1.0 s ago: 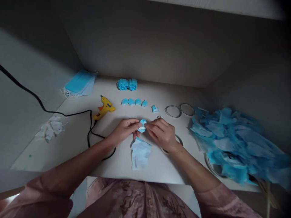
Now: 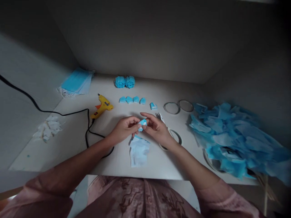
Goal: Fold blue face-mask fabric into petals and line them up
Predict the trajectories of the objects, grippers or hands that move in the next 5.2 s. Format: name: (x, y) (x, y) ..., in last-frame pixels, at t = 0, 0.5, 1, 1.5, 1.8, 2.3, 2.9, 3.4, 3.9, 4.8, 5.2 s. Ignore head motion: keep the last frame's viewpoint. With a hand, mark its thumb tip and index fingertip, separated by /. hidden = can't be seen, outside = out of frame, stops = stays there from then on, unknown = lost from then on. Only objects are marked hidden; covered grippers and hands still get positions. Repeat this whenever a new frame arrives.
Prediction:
left hand: (143, 125)/(140, 126) (141, 126)/(138, 128) (139, 122)/(137, 123) (140, 125)/(139, 127) (141, 124)/(139, 126) (141, 123)/(139, 125) (141, 127)/(139, 127) (141, 125)/(139, 126) (141, 123)/(138, 124) (142, 124)/(139, 126) (143, 130)/(137, 132)
right hand: (142, 126)/(140, 114) (148, 121)/(144, 113) (145, 126)/(143, 116) (146, 126)/(145, 125) (147, 127)/(145, 127) (146, 124)/(145, 123) (150, 120)/(145, 126) (152, 119)/(145, 122) (148, 121)/(148, 125) (144, 126)/(152, 130) (143, 127)/(146, 130)

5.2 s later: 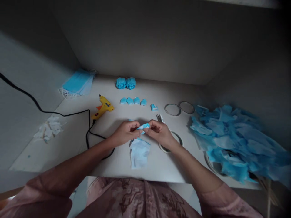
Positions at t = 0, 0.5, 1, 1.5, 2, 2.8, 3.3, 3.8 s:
folded blue fabric petal: (144, 127) (145, 125) (145, 127) (145, 130) (144, 122) (162, 105) (162, 106) (159, 106)
left hand: (143, 132)/(138, 133) (142, 126)/(140, 130) (142, 128)/(139, 131) (143, 131)/(139, 133) (140, 124)/(137, 128) (135, 117)/(136, 120) stops
right hand: (144, 129)/(147, 131) (148, 124)/(148, 129) (145, 128)/(143, 118) (145, 129)/(142, 119) (149, 123)/(147, 114) (167, 103)/(165, 103) (163, 104)/(161, 105) (156, 111)/(154, 103)

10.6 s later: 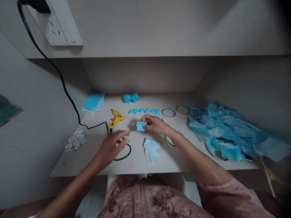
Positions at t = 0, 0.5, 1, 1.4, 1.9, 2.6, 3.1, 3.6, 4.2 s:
folded blue fabric petal: (141, 126) (146, 122) (147, 125) (143, 122) (144, 124) (125, 114) (124, 114) (124, 111) (124, 111)
yellow hot glue gun: (117, 117) (117, 117) (117, 117) (117, 117) (117, 117) (109, 117) (105, 119) (105, 118) (108, 118)
left hand: (127, 140)/(131, 135) (141, 122)/(141, 126) (144, 125)/(142, 130) (141, 123)/(139, 127) (136, 121)/(136, 123) (112, 119)/(117, 114) (121, 117)/(122, 116) (125, 115)/(123, 107) (124, 113)/(123, 108)
right hand: (144, 127)/(141, 123) (148, 120)/(144, 115) (147, 124)/(144, 117) (149, 121)/(145, 116) (148, 123)/(146, 117) (127, 110)/(123, 108) (133, 114)/(128, 110) (151, 120)/(146, 115) (155, 139)/(150, 137)

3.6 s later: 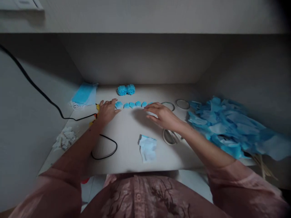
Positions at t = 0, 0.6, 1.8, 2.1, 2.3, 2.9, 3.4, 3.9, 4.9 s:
pale blue mask fabric piece: (148, 147) (148, 147) (148, 147) (148, 147) (148, 147) (148, 147) (147, 146) (151, 129) (145, 113)
left hand: (119, 109)/(117, 101) (118, 107)/(117, 102) (137, 107)/(139, 100) (134, 106)/(139, 102) (134, 108)/(138, 101) (145, 115)/(149, 110) (146, 171)/(151, 169) (148, 171)/(152, 168) (140, 112)/(139, 111)
right hand: (147, 116)/(142, 110) (151, 137)/(146, 135) (154, 108)/(152, 99) (150, 108)/(148, 99) (148, 110)/(145, 99) (154, 126)/(151, 125) (144, 139)/(144, 136) (150, 123)/(153, 123) (148, 114)/(147, 107)

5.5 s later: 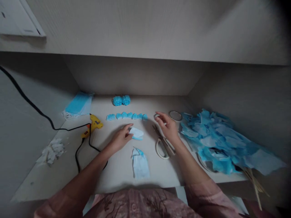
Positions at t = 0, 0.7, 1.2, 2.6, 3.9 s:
thin white tape roll: (160, 118) (146, 131) (139, 126) (131, 121) (136, 125)
white-handled scissors: (162, 141) (162, 141) (162, 141) (158, 131) (143, 139)
left hand: (133, 134)/(134, 126) (129, 127)/(134, 121) (132, 132)/(133, 135) (120, 121)/(126, 127) (133, 133)/(137, 132)
right hand: (156, 119)/(155, 114) (153, 132)/(152, 134) (160, 130)/(157, 129) (162, 134)/(152, 125) (148, 137)/(134, 140)

